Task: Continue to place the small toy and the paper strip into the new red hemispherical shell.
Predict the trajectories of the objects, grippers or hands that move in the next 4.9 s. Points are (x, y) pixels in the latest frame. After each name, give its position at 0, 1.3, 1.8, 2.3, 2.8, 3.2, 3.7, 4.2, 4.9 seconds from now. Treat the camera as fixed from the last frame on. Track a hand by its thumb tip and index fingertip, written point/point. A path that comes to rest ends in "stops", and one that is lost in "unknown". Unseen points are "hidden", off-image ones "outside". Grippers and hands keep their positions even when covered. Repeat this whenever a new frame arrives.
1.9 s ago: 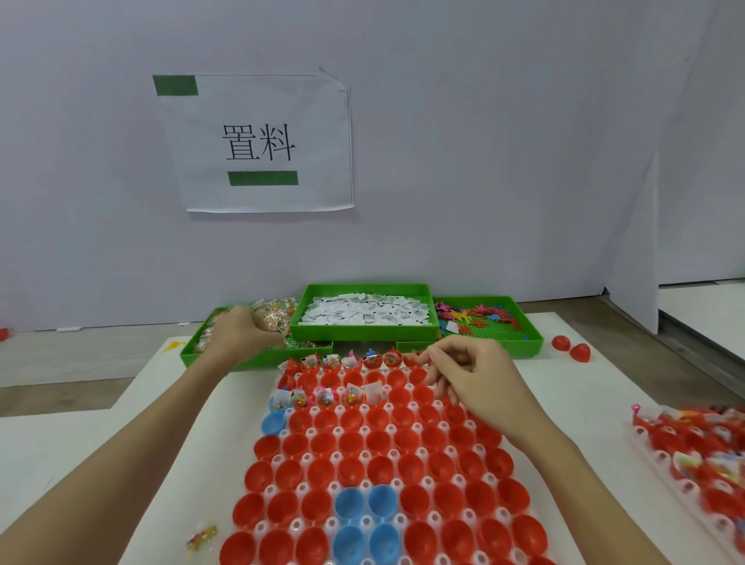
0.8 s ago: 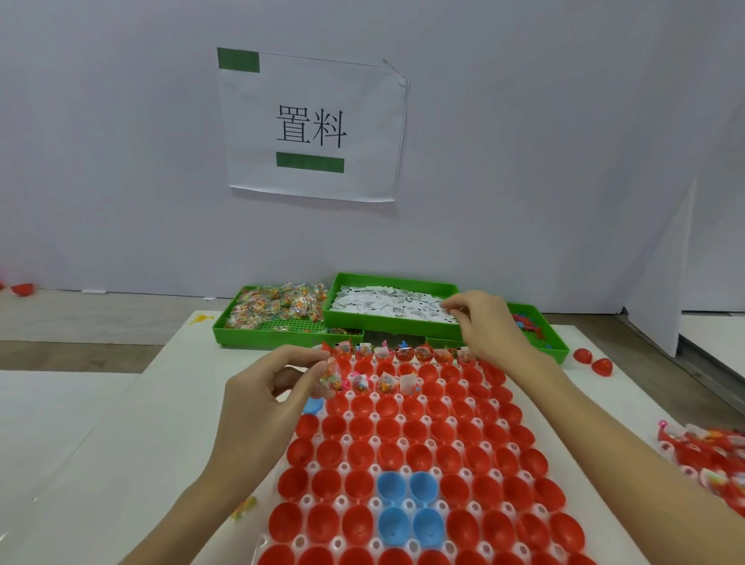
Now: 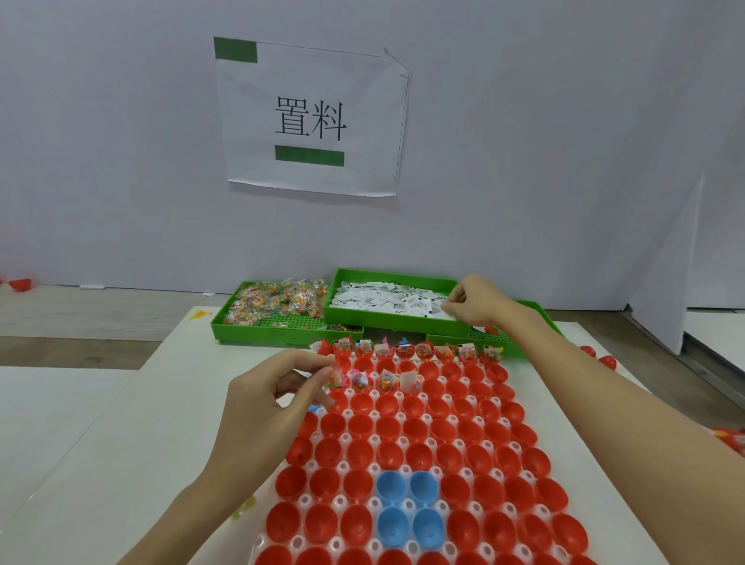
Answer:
clear packet of colorful bits: (325, 396) (404, 394) (436, 373) (383, 401) (359, 393) (358, 388) (362, 393) (363, 398) hidden
white paper strip: hidden (406, 388) (437, 368) (385, 398) (359, 386) (358, 383) (362, 387) (362, 390) (374, 397)
small red plastic toy: hidden hidden hidden hidden hidden hidden (500, 328) (469, 302) (385, 401)
left hand: (325, 376)/(332, 363) (373, 400)/(373, 392) (392, 429)/(404, 436) (384, 415)/(387, 390) (360, 398)/(358, 390) (357, 395)/(355, 389) (365, 401)/(360, 395) (364, 397)/(360, 390) (376, 413)/(372, 398)
right hand: (443, 305)/(454, 314) (408, 396)/(407, 383) (435, 370)/(436, 365) (385, 405)/(381, 395) (493, 310)/(485, 308) (500, 334)/(509, 335) (501, 334)/(504, 331) (474, 306)/(471, 306) (385, 414)/(384, 393)

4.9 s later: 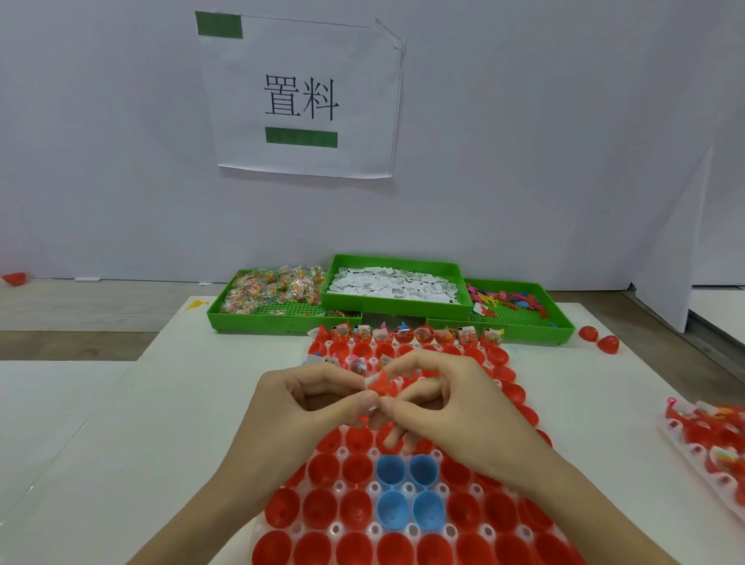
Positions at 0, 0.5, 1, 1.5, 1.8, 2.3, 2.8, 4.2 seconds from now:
white paper strip: (371, 382) (403, 383) hidden hidden hidden hidden hidden hidden
small red plastic toy: (383, 386) (406, 387) (448, 346) (429, 372) (427, 371) (428, 371) hidden hidden
left hand: (373, 398)/(370, 383) (406, 402)/(405, 384) (444, 367)/(440, 372) (444, 416)/(450, 400) (441, 424)/(450, 400) (444, 425)/(450, 396) (447, 403)/(459, 378) (319, 309)/(314, 310)
right hand: (383, 399)/(382, 378) (414, 390)/(411, 381) (451, 345)/(449, 338) (431, 369)/(430, 366) (429, 367)/(428, 362) (430, 363)/(429, 364) (470, 326)/(458, 341) (497, 322)/(479, 333)

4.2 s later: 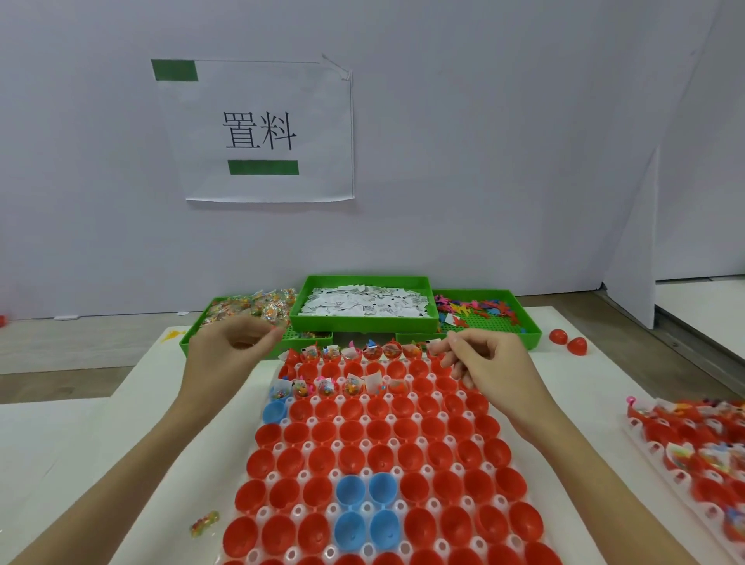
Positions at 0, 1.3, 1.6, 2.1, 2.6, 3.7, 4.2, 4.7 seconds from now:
clear packet of colorful bits: hidden (256, 411) (262, 405) (293, 413) (311, 426) (284, 421) (285, 422) (296, 425)
white paper strip: hidden hidden (417, 290) (339, 390) (325, 421) (310, 411) (306, 411) (318, 417)
small yellow plastic toy: hidden hidden hidden hidden hidden hidden (451, 311) (400, 337)
left hand: (282, 334)/(277, 335) (287, 406)/(291, 397) (286, 402)/(292, 384) (303, 417)/(306, 401) (313, 437)/(316, 414) (299, 420)/(305, 399) (298, 420)/(303, 401) (307, 427)/(309, 409)
right hand: (453, 335)/(437, 346) (408, 307)/(414, 307) (420, 284)/(418, 286) (349, 387)/(351, 380) (364, 388)/(352, 390) (443, 327)/(444, 322) (458, 318)/(459, 311) (410, 346)/(408, 328)

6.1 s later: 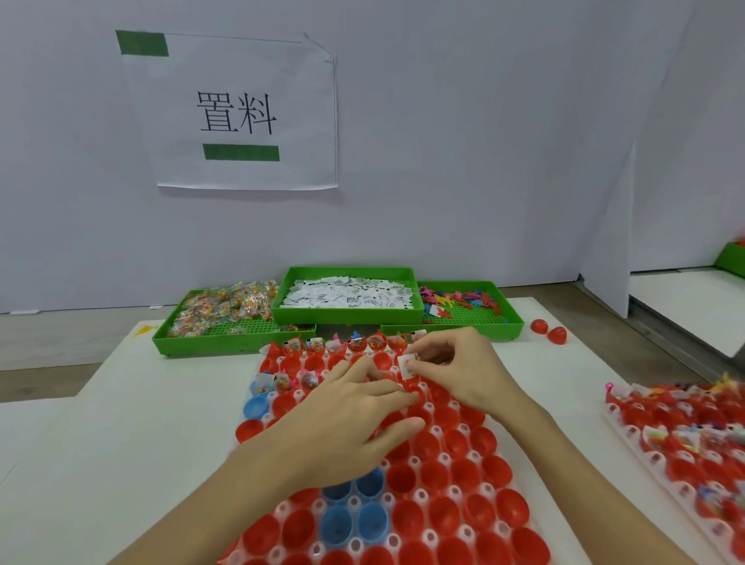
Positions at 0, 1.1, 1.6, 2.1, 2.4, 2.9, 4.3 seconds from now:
red hemispherical shell: (457, 343) (457, 343) (457, 343) (457, 343) (457, 343) (459, 341) (440, 340)
left hand: (422, 419)/(423, 388) (418, 436)/(423, 391) (418, 437)/(423, 391) (400, 422)/(416, 389) (322, 426)/(341, 405) (290, 436)/(305, 425) (273, 435)/(267, 429)
right hand: (406, 363)/(404, 356) (404, 372)/(404, 367) (409, 371)/(406, 372) (489, 331)/(476, 325) (465, 337)/(477, 334) (454, 343)/(470, 335) (439, 321)/(439, 328)

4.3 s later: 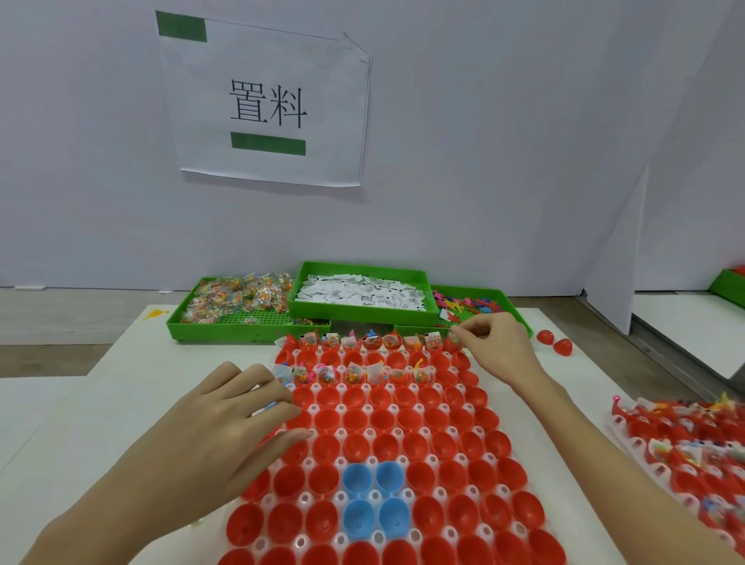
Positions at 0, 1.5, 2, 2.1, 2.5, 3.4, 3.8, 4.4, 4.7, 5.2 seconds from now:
clear packet of colorful bits: hidden hidden hidden (236, 307) hidden hidden hidden hidden (305, 383) (333, 408)
white paper strip: hidden hidden hidden hidden hidden hidden hidden (403, 291) (386, 295) (334, 417)
left hand: (303, 426)/(290, 420) (256, 333)/(262, 326) (242, 326)/(251, 323) (252, 313)/(258, 311) (301, 376)/(307, 367) (296, 391)/(299, 377) (289, 388)/(293, 373) (286, 388)/(289, 370) (298, 387)/(301, 371) (326, 414)/(329, 385)
right hand: (453, 325)/(452, 332) (487, 333)/(479, 323) (490, 330)/(481, 322) (489, 331)/(479, 323) (463, 323)/(448, 308) (392, 303)/(400, 310) (399, 292)/(400, 292) (402, 284)/(403, 286) (388, 293)/(384, 293) (342, 409)/(332, 403)

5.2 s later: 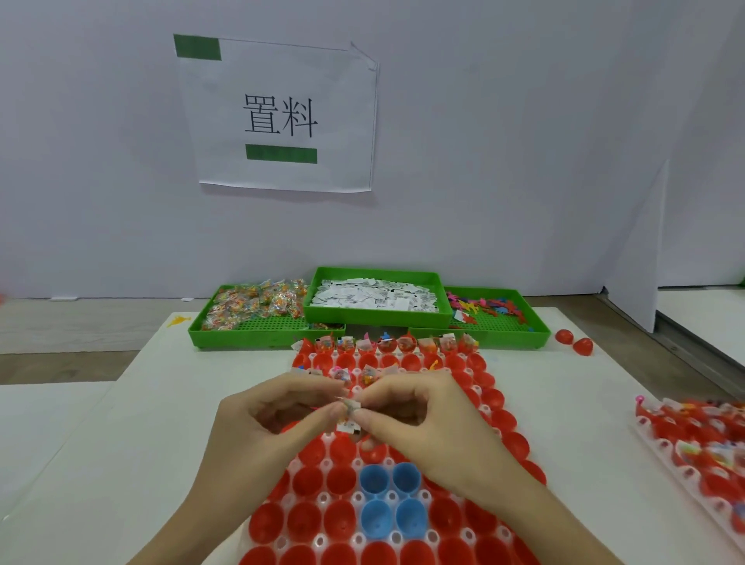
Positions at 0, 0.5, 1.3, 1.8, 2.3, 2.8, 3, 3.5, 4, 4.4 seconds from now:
clear packet of colorful bits: (348, 410) (353, 415) (335, 410) (337, 421) (357, 425) (396, 410) (422, 396) (464, 374) (463, 380) hidden
white paper strip: (349, 418) (344, 414) (336, 407) (340, 417) (357, 423) (396, 408) (421, 394) (463, 371) hidden hidden
small red plastic toy: hidden hidden hidden (461, 312) (367, 416) (399, 399) (434, 372) hidden hidden hidden
left hand: (341, 415)/(344, 388) (343, 421)/(345, 405) (335, 413)/(331, 397) (343, 417)/(336, 400) (363, 431)/(355, 402) (390, 420)/(387, 399) (422, 383)/(418, 365) (485, 418)/(482, 403) (480, 425)/(481, 399) (482, 425)/(479, 397)
right hand: (358, 411)/(348, 405) (430, 351)/(413, 349) (459, 323)/(458, 322) (467, 306)/(463, 307) (374, 407)/(369, 406) (404, 421)/(399, 397) (428, 395)/(424, 377) (466, 370)/(471, 368) (462, 372)/(459, 371) (460, 377)/(465, 377)

